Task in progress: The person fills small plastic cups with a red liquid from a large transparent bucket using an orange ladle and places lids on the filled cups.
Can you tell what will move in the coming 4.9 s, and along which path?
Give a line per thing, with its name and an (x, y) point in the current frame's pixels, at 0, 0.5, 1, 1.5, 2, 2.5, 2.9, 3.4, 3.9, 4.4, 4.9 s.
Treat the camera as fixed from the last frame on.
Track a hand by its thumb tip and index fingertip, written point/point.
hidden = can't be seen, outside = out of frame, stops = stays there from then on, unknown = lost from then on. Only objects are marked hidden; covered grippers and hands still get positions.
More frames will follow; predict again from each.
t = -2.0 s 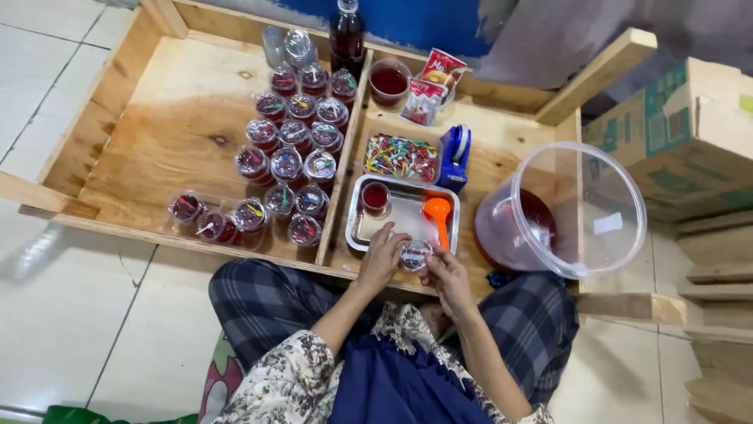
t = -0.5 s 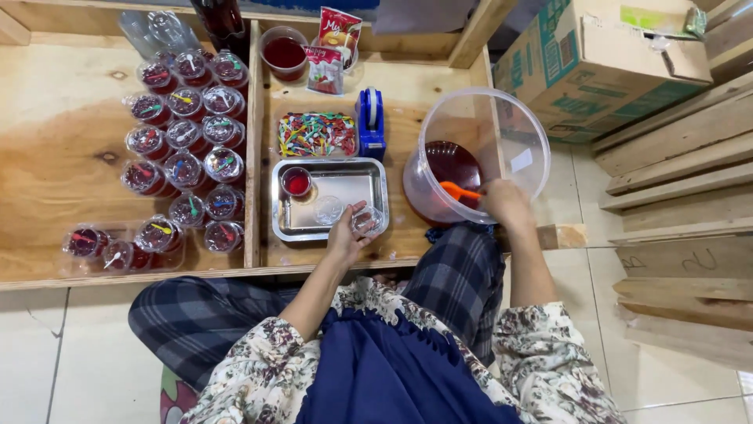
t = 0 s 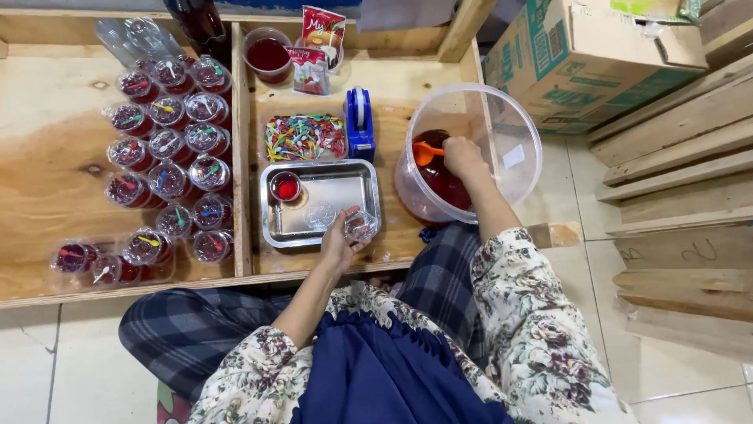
orange plastic ladle: (437, 152) (445, 189) (450, 153) (441, 198) (443, 150) (453, 201) (444, 180) (448, 163) (435, 187) (460, 158) (435, 195)
left hand: (341, 211)/(355, 207) (341, 208)/(355, 206) (342, 207)/(356, 206) (350, 198)/(363, 195) stops
right hand: (450, 154)/(449, 153) (456, 190)/(455, 189) (462, 162)/(464, 158) (446, 197)/(442, 196) (460, 154)/(456, 156) (460, 195)/(458, 197) (461, 172)/(460, 172) (458, 170)/(459, 167) (443, 186)/(438, 186) (479, 158)/(475, 163) (443, 196)/(439, 197)

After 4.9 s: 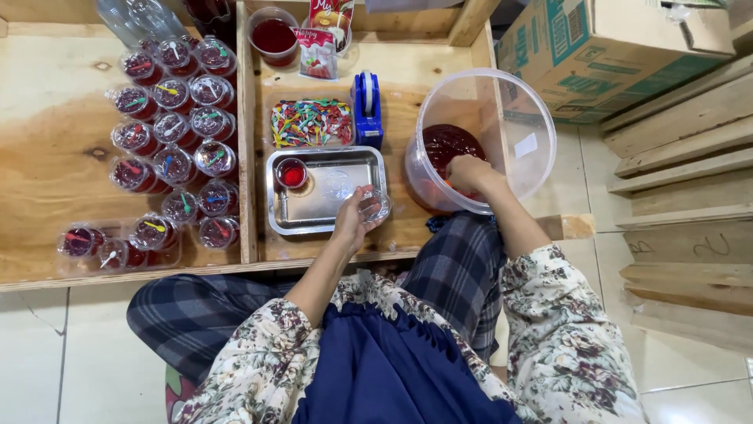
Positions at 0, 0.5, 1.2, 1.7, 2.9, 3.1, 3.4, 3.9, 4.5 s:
orange plastic ladle: (446, 180) (478, 143) (457, 183) (445, 140) (473, 152) (468, 152) (447, 169) (469, 133) (446, 170)
right hand: (454, 182)/(450, 183) (489, 149)/(491, 149) (461, 185)/(456, 184) (462, 139)/(454, 138) (490, 149)/(490, 151) (479, 154)/(481, 153) (454, 170)/(451, 167) (491, 133)/(487, 138) (451, 167)/(448, 167)

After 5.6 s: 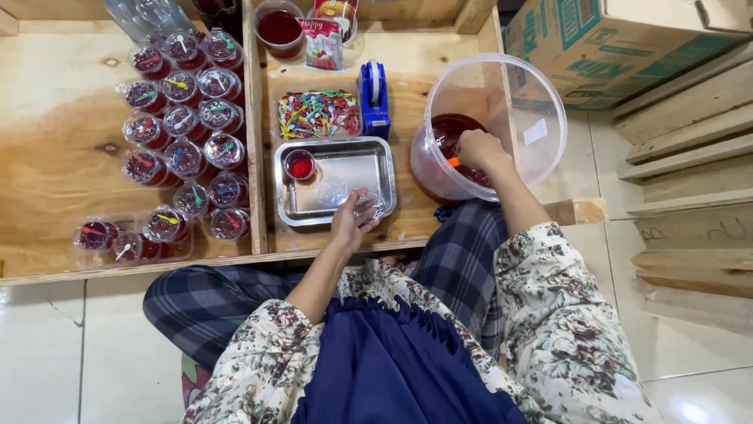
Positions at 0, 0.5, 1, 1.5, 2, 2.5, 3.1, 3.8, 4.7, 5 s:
orange plastic ladle: (455, 161) (479, 135) (440, 161) (450, 128) (482, 171) (461, 155) (457, 153) (459, 119) (447, 135) (481, 129)
right hand: (465, 157)/(464, 155) (493, 134)/(494, 134) (451, 160)/(450, 161) (471, 134)/(457, 127) (488, 155)/(490, 160) (475, 146)/(477, 147) (468, 152)/(465, 149) (476, 123)/(475, 125) (460, 132)/(457, 132) (498, 128)/(498, 130)

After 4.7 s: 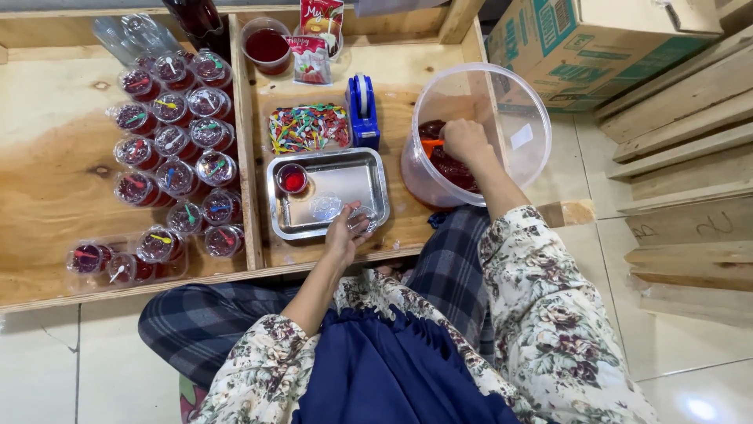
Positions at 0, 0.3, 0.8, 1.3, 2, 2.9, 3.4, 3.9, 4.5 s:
orange plastic ladle: (437, 143) (470, 137) (437, 161) (471, 154) (449, 141) (469, 124) (473, 127) (479, 145) (461, 136)
right hand: (449, 139)/(447, 140) (487, 135)/(487, 137) (442, 173)/(443, 171) (487, 147)/(486, 151) (456, 148)/(455, 140) (515, 101)/(503, 110) (533, 108)/(514, 117) (533, 142)/(517, 148) (462, 136)/(462, 130)

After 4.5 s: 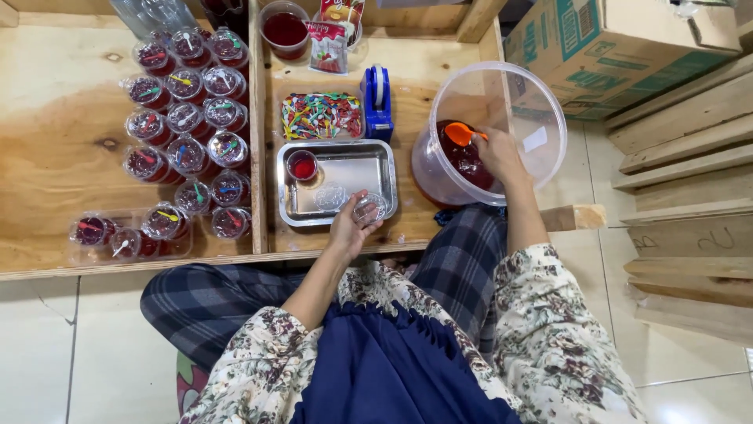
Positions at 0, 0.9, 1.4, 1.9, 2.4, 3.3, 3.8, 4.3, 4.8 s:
orange plastic ladle: (473, 135) (457, 124) (465, 161) (466, 144) (446, 139) (473, 161) (460, 138) (449, 131) (443, 125)
clear plastic cup with hinged lid: (367, 208) (364, 210) (362, 211) (361, 211) (361, 212) (360, 213) (364, 212) (387, 169) (397, 162)
left hand: (352, 193)/(364, 190) (349, 195)/(360, 192) (347, 195)/(359, 192) (346, 195)/(358, 192) (346, 197)/(358, 194) (345, 198)/(358, 195) (349, 196)/(361, 193) (370, 150)/(384, 147) (382, 140)/(395, 137)
right hand: (474, 136)/(474, 130) (461, 127)/(457, 121) (461, 154)/(467, 157) (471, 120)/(479, 130) (452, 131)/(449, 135) (468, 142)/(472, 144) (470, 123)/(467, 126) (455, 126)/(452, 127) (453, 126)/(451, 123)

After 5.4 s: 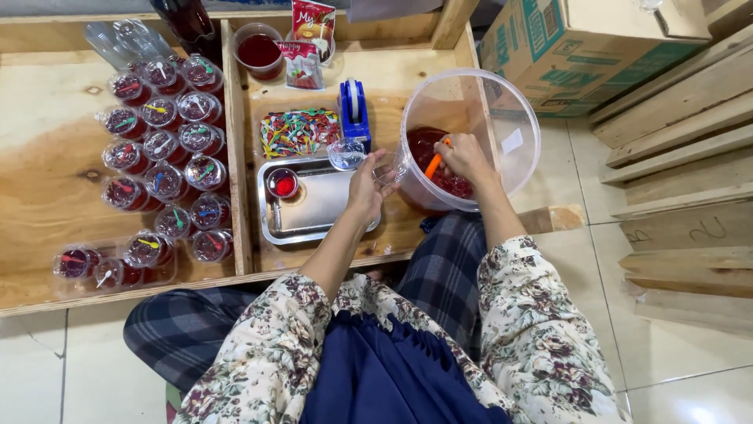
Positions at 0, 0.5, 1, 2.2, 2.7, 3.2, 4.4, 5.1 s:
orange plastic ladle: (435, 161) (434, 133) (439, 158) (444, 126) (454, 132) (465, 130) (501, 161) (449, 178)
right hand: (439, 150)/(438, 156) (442, 131)/(441, 128) (442, 144)/(444, 156) (450, 130)/(448, 128) (462, 120)/(461, 127) (498, 113)/(492, 121) (572, 163)/(554, 163) (515, 182)/(498, 182)

